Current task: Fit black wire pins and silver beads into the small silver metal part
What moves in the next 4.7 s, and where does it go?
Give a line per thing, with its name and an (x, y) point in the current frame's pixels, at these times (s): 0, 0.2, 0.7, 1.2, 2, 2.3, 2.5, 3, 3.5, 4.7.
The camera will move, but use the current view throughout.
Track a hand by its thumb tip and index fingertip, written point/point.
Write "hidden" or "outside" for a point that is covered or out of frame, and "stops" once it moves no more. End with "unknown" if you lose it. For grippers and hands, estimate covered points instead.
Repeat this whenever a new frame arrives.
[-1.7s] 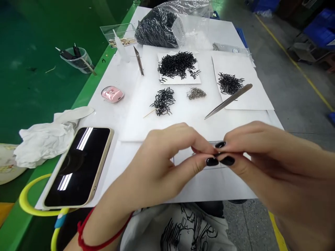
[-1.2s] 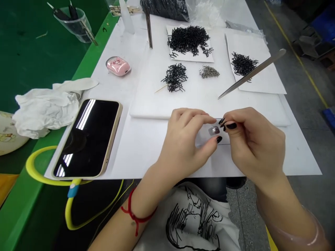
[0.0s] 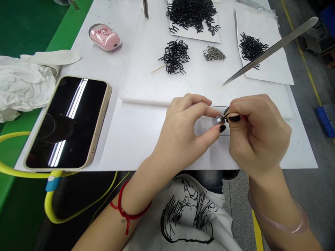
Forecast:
left hand: (215, 125)/(218, 116) (214, 125)/(217, 116) (222, 126)/(220, 119) (216, 126)/(220, 118) (215, 125)/(220, 117) (216, 125)/(220, 118) (215, 126)/(220, 119) (216, 125)/(221, 118) (216, 125)/(221, 118) (214, 127)/(217, 119)

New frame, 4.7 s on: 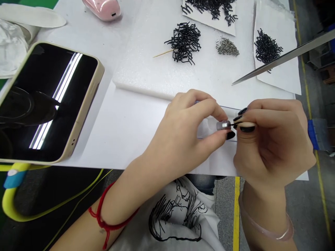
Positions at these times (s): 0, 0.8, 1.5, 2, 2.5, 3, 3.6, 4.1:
black wire pin: (235, 124) (234, 124) (233, 123) (232, 124) (237, 123) (291, 36) (267, 76) (265, 69)
left hand: (220, 130)/(225, 121) (223, 130)/(228, 124) (219, 132)/(225, 125) (216, 132)/(224, 124) (217, 130)/(223, 124) (264, 59)/(279, 61) (249, 83)/(269, 79) (248, 78)/(278, 69)
right hand: (243, 122)/(237, 126) (242, 125)/(236, 126) (241, 122)/(232, 126) (237, 122)/(230, 125) (252, 121)/(249, 121) (312, 19)/(293, 49) (282, 60)/(280, 85) (276, 62)/(279, 83)

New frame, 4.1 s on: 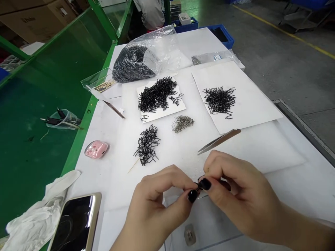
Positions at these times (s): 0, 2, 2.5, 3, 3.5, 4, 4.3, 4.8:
long steel tweezers: (219, 141) (232, 117) (223, 117) (225, 117) (224, 117) (224, 116) (224, 117) (218, 186)
right hand: (204, 177)/(217, 194) (204, 132)/(201, 130) (198, 126)/(198, 124) (198, 126)/(198, 124) (199, 126)/(198, 125) (198, 126)/(198, 124) (198, 125)/(198, 124) (198, 215)/(196, 226)

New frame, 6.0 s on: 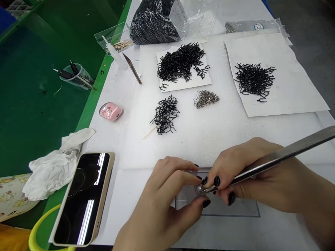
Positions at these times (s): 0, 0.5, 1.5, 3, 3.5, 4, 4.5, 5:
long steel tweezers: (272, 160) (272, 159) (271, 160) (264, 100) (261, 100) (260, 100) (273, 145) (259, 154)
right hand: (224, 192)/(220, 198) (227, 194)/(227, 199) (216, 201)/(210, 190) (226, 103)/(226, 99) (224, 103)/(224, 100) (224, 103)/(223, 101) (231, 170)/(234, 166) (220, 185)/(221, 188)

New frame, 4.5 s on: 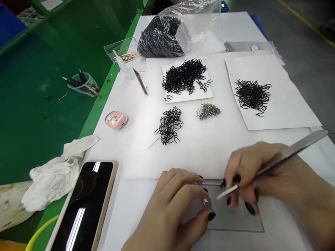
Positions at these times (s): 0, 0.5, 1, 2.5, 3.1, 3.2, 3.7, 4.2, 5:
long steel tweezers: (273, 163) (261, 169) (257, 168) (260, 119) (267, 174) (267, 174) (265, 172) (267, 171) (264, 135)
right hand: (236, 184)/(240, 182) (225, 199)/(226, 202) (226, 199)/(227, 201) (228, 118)/(227, 116) (229, 205)/(233, 216) (229, 202)/(234, 216) (225, 199)/(231, 209) (229, 203)/(232, 211) (215, 151)/(207, 154)

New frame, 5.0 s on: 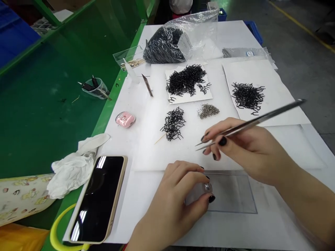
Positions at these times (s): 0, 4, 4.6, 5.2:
long steel tweezers: (250, 124) (142, 131) stops

